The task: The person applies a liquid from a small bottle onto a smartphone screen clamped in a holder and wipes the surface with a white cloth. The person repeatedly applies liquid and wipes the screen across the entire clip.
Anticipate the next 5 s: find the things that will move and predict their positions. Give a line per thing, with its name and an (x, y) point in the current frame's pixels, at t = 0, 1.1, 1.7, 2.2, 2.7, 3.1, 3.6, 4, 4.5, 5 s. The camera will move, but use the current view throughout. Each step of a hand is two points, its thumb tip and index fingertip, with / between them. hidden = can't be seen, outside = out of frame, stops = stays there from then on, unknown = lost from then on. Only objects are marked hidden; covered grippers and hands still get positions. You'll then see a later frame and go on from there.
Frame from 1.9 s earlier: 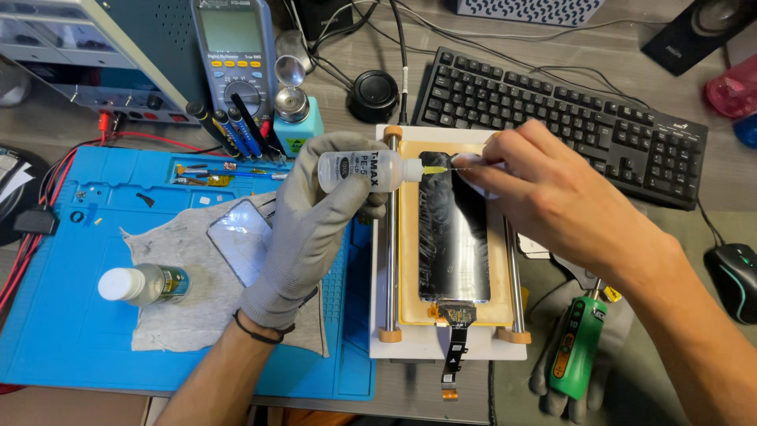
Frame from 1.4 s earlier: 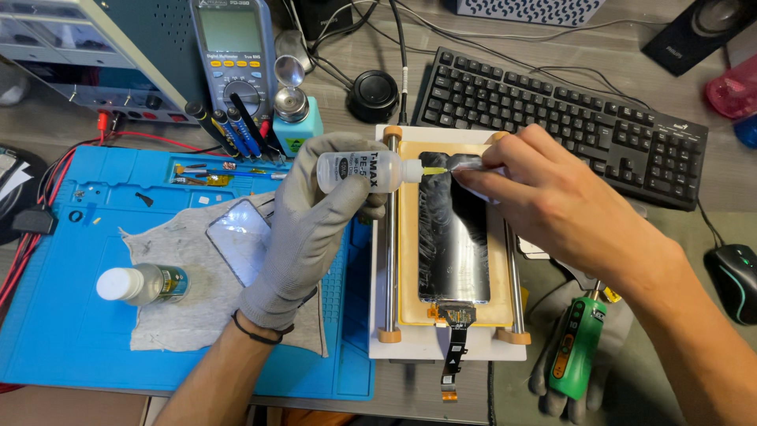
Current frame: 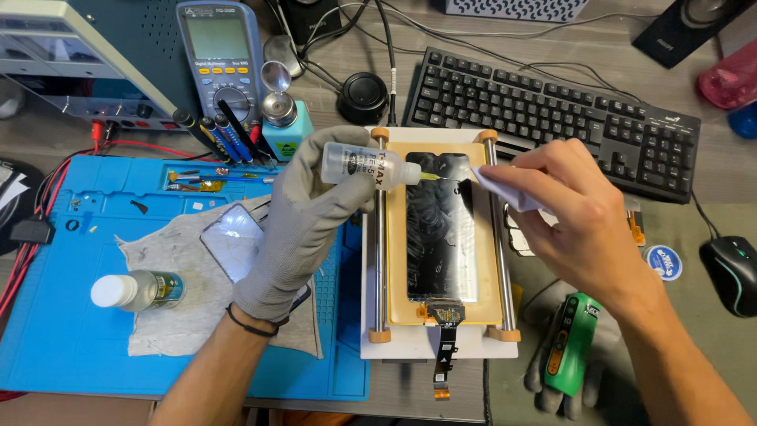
small clear T-MAX needle-tip bottle: (369, 167) (375, 180) (378, 184) (380, 192) (364, 180) (368, 182) (371, 184) (382, 194) (375, 190) (379, 195)
small folded white wiping cloth: (506, 189) (552, 230) (531, 230) (511, 191) (502, 202) (496, 198) (497, 204) (499, 190) (498, 199) (498, 205)
left hand: (373, 178)/(361, 139) (381, 187)/(370, 151) (380, 196)/(374, 156) (395, 202)/(379, 160) (368, 195)/(360, 149) (370, 193)/(364, 152) (372, 196)/(366, 158) (390, 207)/(379, 163) (381, 203)/(373, 161) (393, 206)/(379, 164)
right hand: (509, 187)/(486, 169) (551, 239)/(543, 218) (522, 235)/(527, 226) (483, 193)/(479, 180) (479, 212)/(471, 200) (470, 204)/(463, 193) (465, 213)/(465, 206) (471, 199)/(463, 186) (470, 216)/(462, 207) (470, 230)/(465, 217)

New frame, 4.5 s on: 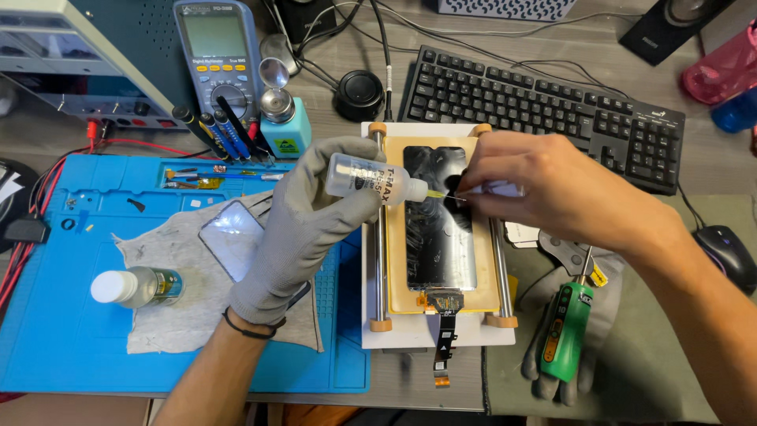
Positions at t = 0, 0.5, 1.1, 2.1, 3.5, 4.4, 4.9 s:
small clear T-MAX needle-tip bottle: (375, 181) (380, 185) (381, 188) (380, 190) (382, 201) (381, 205) (383, 211)
small folded white wiping cloth: (494, 189) (495, 195) (495, 179) (494, 188) (497, 198) (492, 232) (494, 236)
left hand: (381, 194)/(373, 153) (393, 196)/(379, 156) (402, 200)/(383, 158) (399, 204)/(380, 160) (390, 215)/(385, 171) (394, 218)/(385, 177) (390, 227)/(387, 181)
right hand: (468, 206)/(460, 198) (468, 220)/(463, 208) (463, 192)/(461, 184) (468, 207)/(455, 192) (471, 218)/(461, 209) (463, 258)/(462, 252) (465, 262)/(466, 255)

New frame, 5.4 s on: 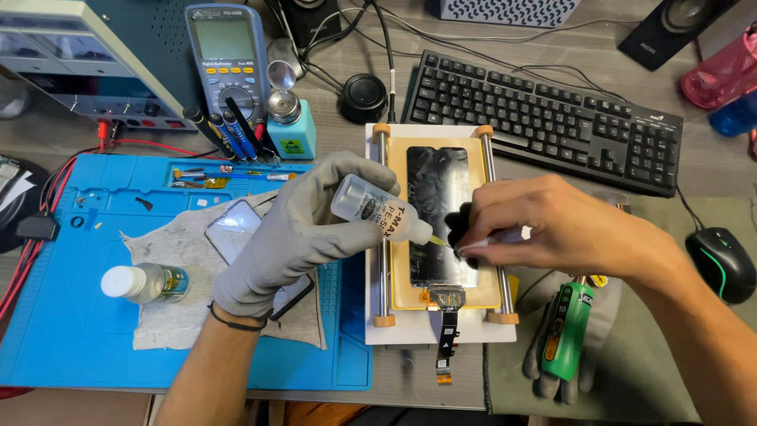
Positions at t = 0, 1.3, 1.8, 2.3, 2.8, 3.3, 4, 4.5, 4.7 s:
small clear T-MAX needle-tip bottle: (380, 213) (379, 225) (379, 227) (359, 204) (348, 190) (333, 186) (312, 188) stops
small folded white wiping cloth: (497, 238) (492, 237) (489, 251) (485, 247) (485, 243) (481, 238) (443, 247) (440, 250) (437, 264)
left hand: (389, 229)/(388, 184) (380, 243)/(391, 197) (380, 247)/(393, 202) (364, 225)/(363, 170) (352, 207)/(349, 159) (336, 199)/(334, 153) (311, 205)/(309, 160) (313, 203)/(314, 161) (317, 203)/(314, 162)
right hand: (466, 263)/(471, 257) (458, 254)/(453, 244) (457, 272)/(448, 258) (454, 265)/(463, 255) (453, 252)/(446, 243) (452, 242)/(447, 235) (433, 256)/(428, 248) (423, 259)/(419, 249) (417, 276)/(409, 261)

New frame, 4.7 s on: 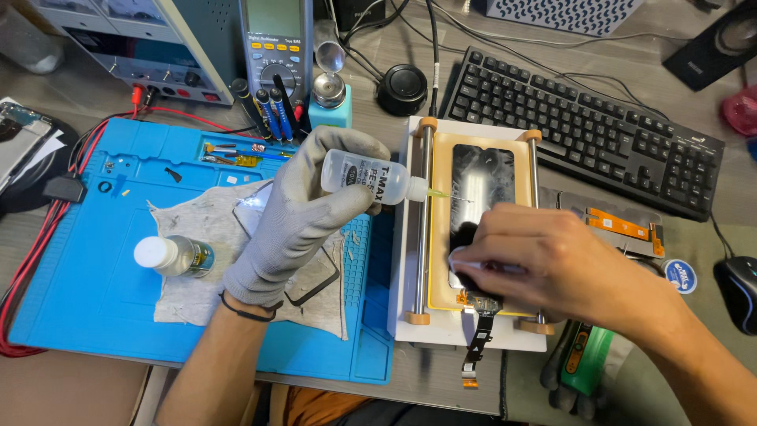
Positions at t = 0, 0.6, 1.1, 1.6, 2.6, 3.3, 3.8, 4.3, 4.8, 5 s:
small folded white wiping cloth: (483, 266) (483, 253) (479, 259) (479, 267) (477, 226) (487, 209) (483, 203) (487, 192) (473, 198) (470, 215)
left hand: (369, 193)/(369, 150) (370, 197)/(376, 156) (370, 197)/(374, 155) (371, 195)/(377, 156) (374, 187)/(375, 150) (376, 184)/(375, 147) (368, 179)/(369, 144) stops
right hand: (460, 276)/(454, 260) (469, 252)/(462, 246) (465, 260)/(461, 255) (465, 271)/(462, 262) (462, 234)/(468, 225) (470, 212)/(475, 206) (462, 209)/(471, 199) (469, 195)/(472, 186) (455, 204)/(460, 195) (453, 215)/(449, 208)

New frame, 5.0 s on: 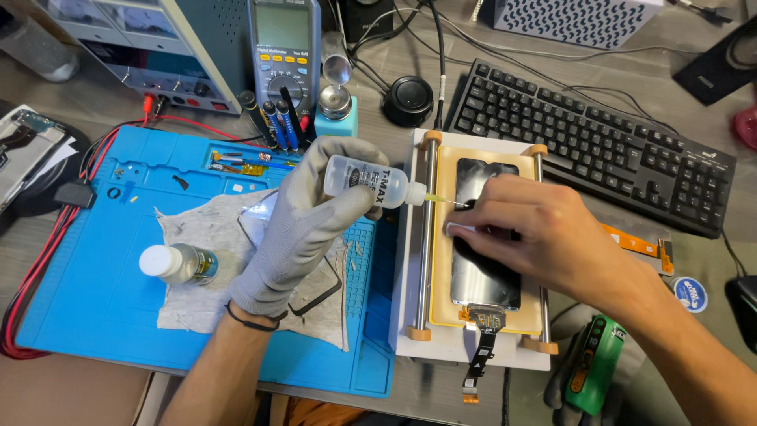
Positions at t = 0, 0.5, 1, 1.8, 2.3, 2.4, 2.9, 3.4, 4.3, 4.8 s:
small clear T-MAX needle-tip bottle: (373, 183) (376, 186) (380, 190) (395, 228) (412, 242) (414, 245) (404, 239) stops
small folded white wiping cloth: (473, 231) (465, 272) (474, 274) (509, 265) (527, 283) (530, 279) (518, 283) stops
left hand: (369, 192)/(371, 156) (372, 194)/(376, 158) (375, 200)/(379, 163) (394, 239)/(404, 205) (411, 257)/(424, 221) (416, 258)/(426, 224) (401, 249)/(416, 213) stops
right hand: (456, 231)/(452, 223) (465, 279)/(457, 267) (470, 282)/(469, 273) (500, 273)/(495, 266) (514, 291)/(508, 282) (521, 286)/(518, 279) (502, 289)/(500, 282) (509, 286)/(505, 280) (505, 279)/(536, 290) (506, 283)/(545, 297)

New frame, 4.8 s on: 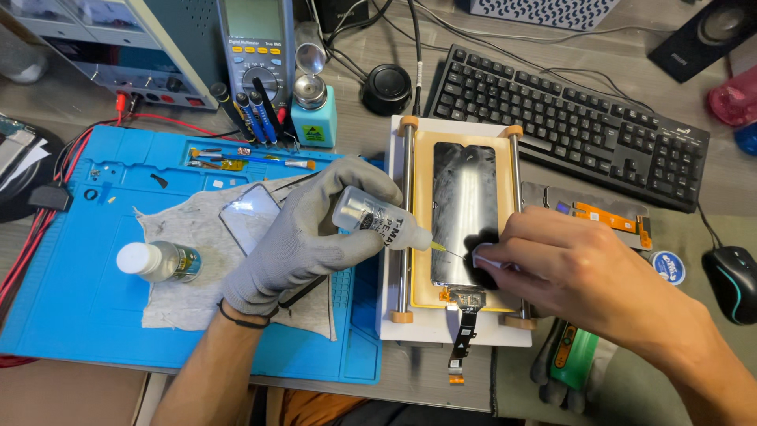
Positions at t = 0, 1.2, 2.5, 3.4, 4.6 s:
small clear T-MAX needle-tip bottle: (381, 221) (379, 220) (366, 219) (353, 204) (355, 195)
small folded white wiping cloth: (491, 260) (485, 266) (473, 262) (452, 249) (444, 272)
left hand: (379, 234)/(388, 197) (379, 231)/(387, 195) (362, 227)/(374, 199) (355, 218)/(357, 176) (354, 205)/(360, 170)
right hand: (484, 263)/(522, 275) (482, 272)/(514, 280) (472, 270)/(490, 275) (451, 258)/(466, 263) (443, 280)/(441, 269)

